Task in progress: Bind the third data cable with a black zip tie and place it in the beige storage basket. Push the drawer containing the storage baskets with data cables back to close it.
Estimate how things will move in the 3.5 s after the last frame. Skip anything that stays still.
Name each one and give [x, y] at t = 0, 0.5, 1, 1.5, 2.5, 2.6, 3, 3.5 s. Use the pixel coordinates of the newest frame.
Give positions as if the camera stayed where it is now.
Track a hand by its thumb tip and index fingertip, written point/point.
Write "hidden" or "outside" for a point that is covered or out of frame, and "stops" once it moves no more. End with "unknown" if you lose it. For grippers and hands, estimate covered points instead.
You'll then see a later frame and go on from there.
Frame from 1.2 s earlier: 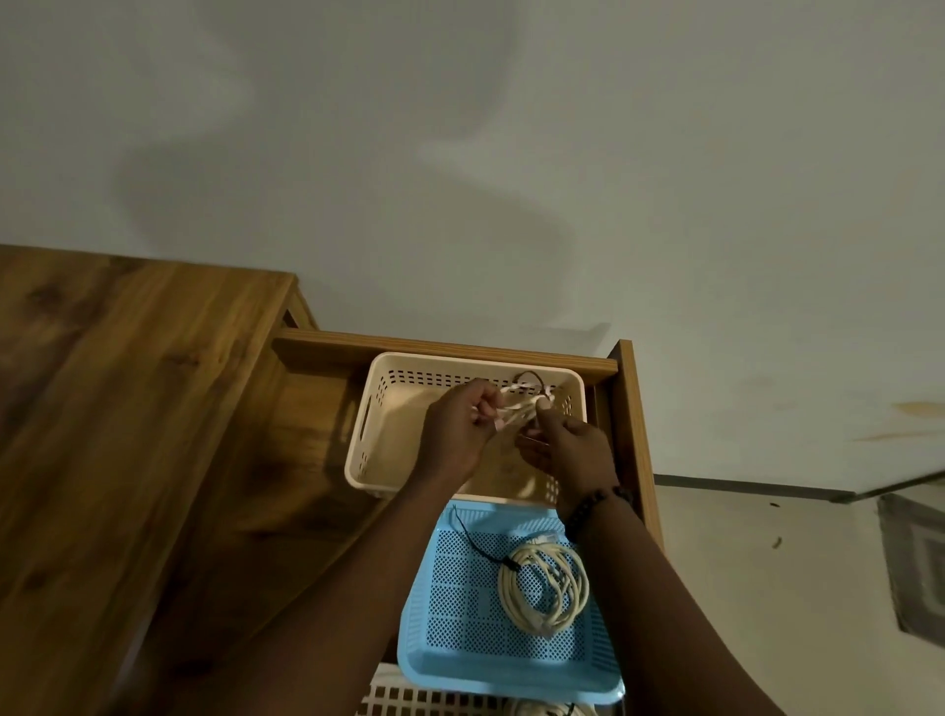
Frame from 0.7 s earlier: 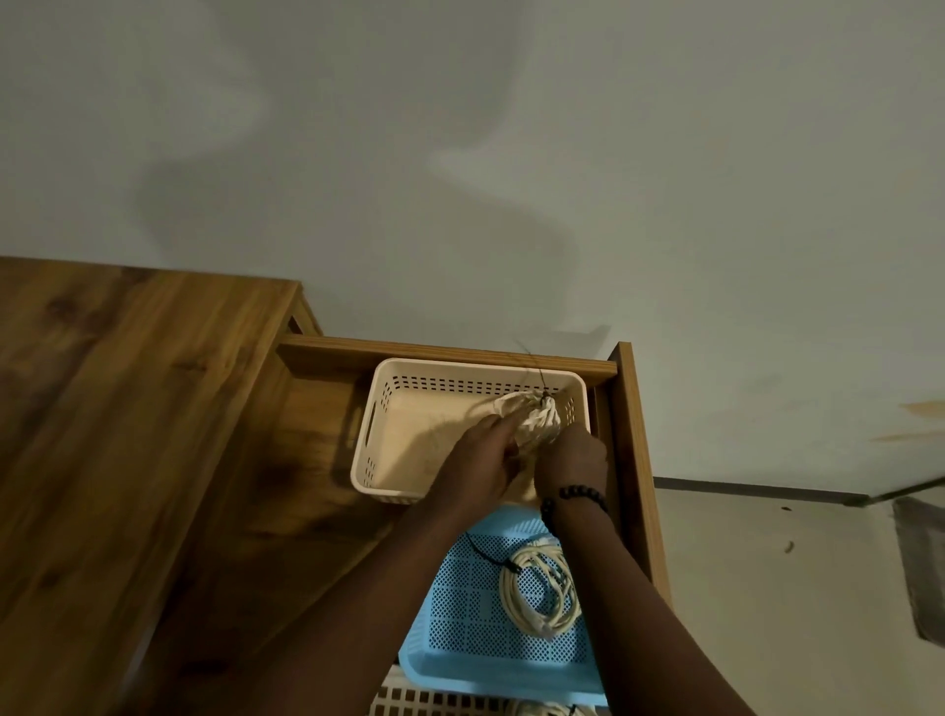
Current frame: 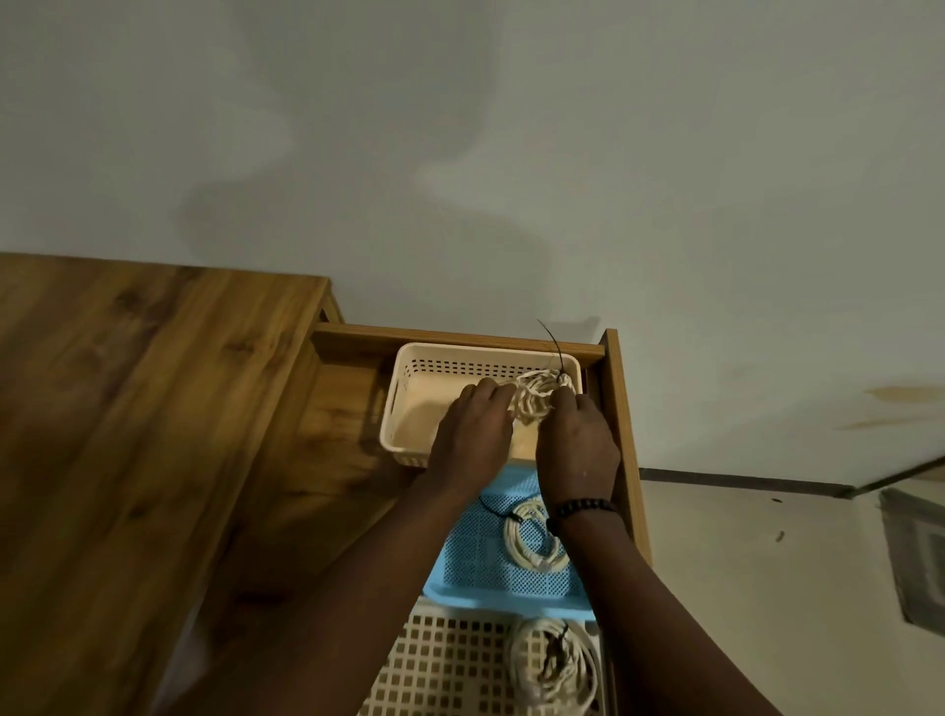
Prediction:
wooden drawer: [421, 509] [421, 509] [421, 509] [430, 504] [415, 509] [415, 505] [379, 504] hidden
left hand: [508, 414]/[513, 385] [404, 642]/[416, 617] outside outside outside outside outside outside
right hand: [556, 424]/[556, 407] [466, 678]/[445, 666] outside outside outside outside outside outside

